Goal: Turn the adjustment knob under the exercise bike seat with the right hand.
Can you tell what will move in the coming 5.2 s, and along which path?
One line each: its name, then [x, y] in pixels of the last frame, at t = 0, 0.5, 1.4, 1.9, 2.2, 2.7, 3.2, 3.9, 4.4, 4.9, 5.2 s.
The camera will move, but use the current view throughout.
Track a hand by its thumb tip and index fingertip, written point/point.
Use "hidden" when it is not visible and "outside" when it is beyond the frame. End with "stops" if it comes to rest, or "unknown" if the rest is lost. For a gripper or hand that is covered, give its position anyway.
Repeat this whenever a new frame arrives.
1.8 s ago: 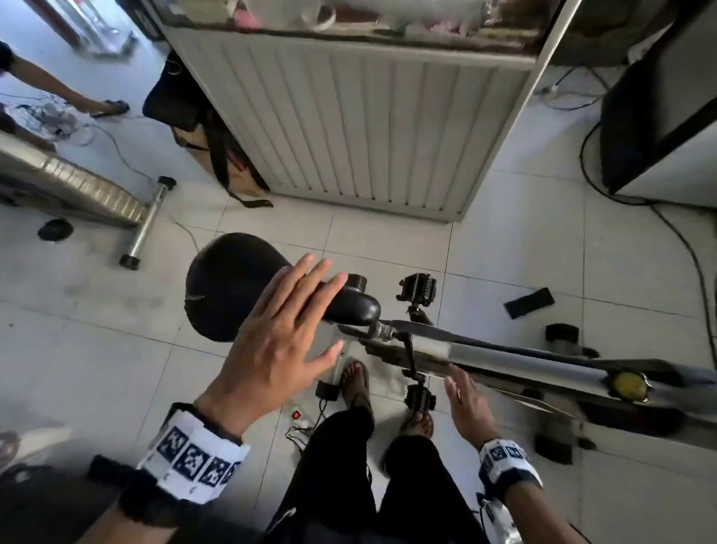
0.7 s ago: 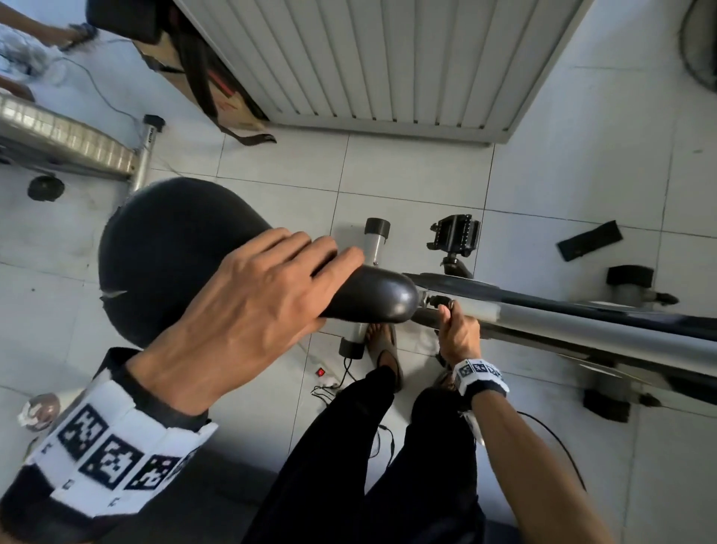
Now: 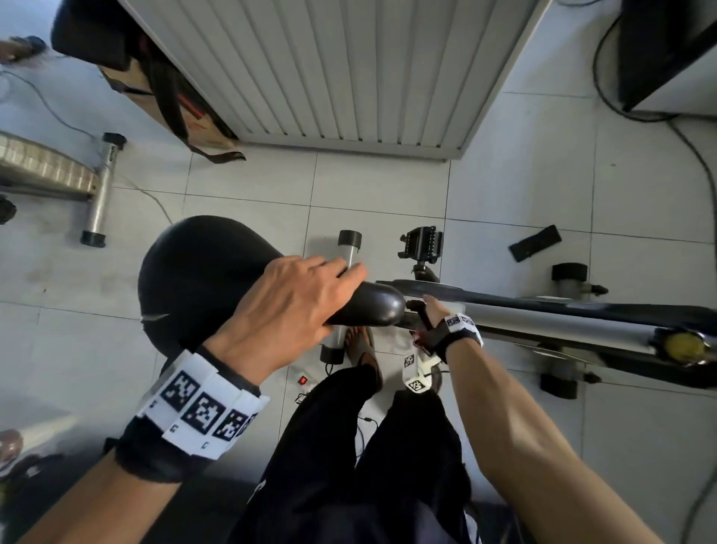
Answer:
black adjustment lever knob: [419, 310] [410, 299] [422, 299] [426, 316] [432, 323] [419, 313] [438, 292] [429, 318] [433, 301] [428, 320] [428, 306]
left hand: [312, 336]/[338, 288] [313, 347]/[337, 293] [305, 323]/[332, 291] [324, 316]/[342, 289] [323, 317]/[346, 287] [319, 324]/[342, 287] [316, 324]/[340, 290] [320, 323]/[342, 292] [316, 330]/[343, 293] [319, 322]/[343, 292] [325, 317]/[350, 290]
right hand: [409, 315]/[420, 304] [406, 324]/[416, 309] [422, 300]/[418, 311] [419, 299]/[419, 311] [438, 299]/[434, 329] [413, 300]/[412, 314] [420, 293]/[433, 288] [436, 318]/[420, 324] [428, 288]/[429, 292] [425, 342]/[434, 321] [437, 301]/[439, 289]

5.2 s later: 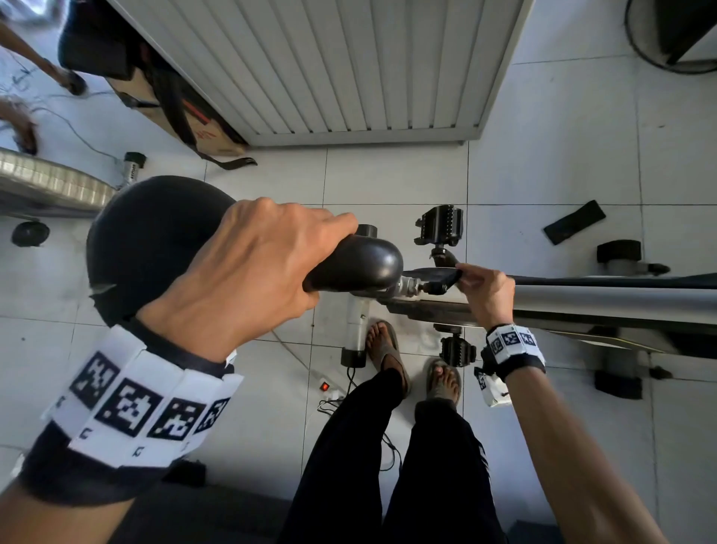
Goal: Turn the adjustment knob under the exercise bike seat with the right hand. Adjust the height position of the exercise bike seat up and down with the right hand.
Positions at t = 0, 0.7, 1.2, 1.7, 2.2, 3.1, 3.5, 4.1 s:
black exercise bike seat: [196, 249] [193, 253] [192, 257] [193, 257] [199, 258] hidden hidden [325, 278]
black adjustment lever knob: [444, 282] [442, 281] [442, 302] [448, 271] [441, 296] [452, 292] stops
left hand: [306, 288]/[330, 247] [301, 298]/[326, 251] [296, 300]/[318, 257] [294, 310]/[320, 259] [302, 303]/[325, 255] unknown
right hand: [458, 282]/[459, 268] [464, 299]/[455, 311] [440, 306]/[450, 308] [465, 256]/[455, 255] [438, 299]/[453, 293] unknown

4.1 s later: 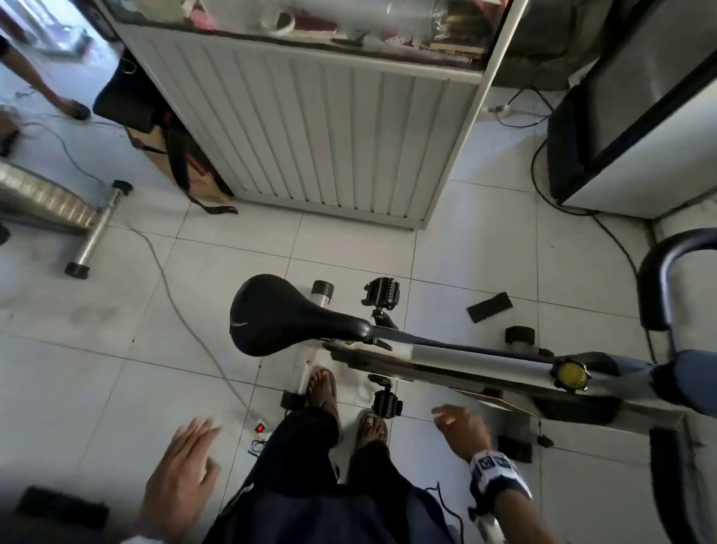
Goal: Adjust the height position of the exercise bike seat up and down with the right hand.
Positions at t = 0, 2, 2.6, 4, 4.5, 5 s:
black adjustment lever knob: [382, 343] [375, 356] [378, 315] [380, 325] [373, 358] [370, 352]

